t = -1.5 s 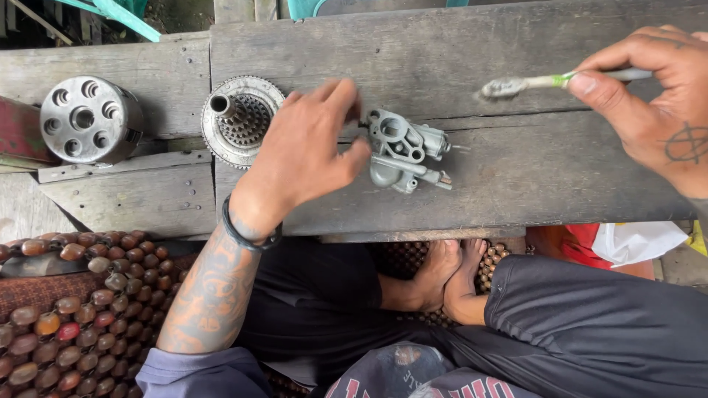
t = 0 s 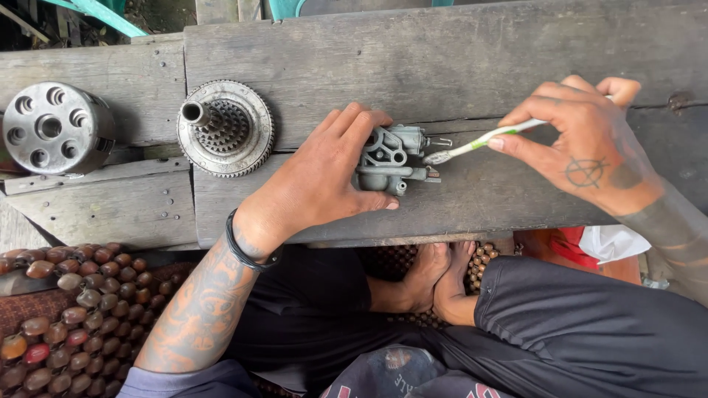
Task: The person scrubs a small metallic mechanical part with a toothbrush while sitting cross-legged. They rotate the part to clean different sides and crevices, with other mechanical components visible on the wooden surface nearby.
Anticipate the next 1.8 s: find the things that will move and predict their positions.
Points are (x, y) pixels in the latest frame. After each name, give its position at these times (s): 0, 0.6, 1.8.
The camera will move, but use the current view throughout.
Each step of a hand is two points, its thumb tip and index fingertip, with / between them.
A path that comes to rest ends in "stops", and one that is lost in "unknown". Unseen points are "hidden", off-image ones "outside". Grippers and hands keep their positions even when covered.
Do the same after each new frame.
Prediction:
right hand: (491, 148)/(500, 142) (488, 154)/(486, 150) (491, 138)/(496, 131)

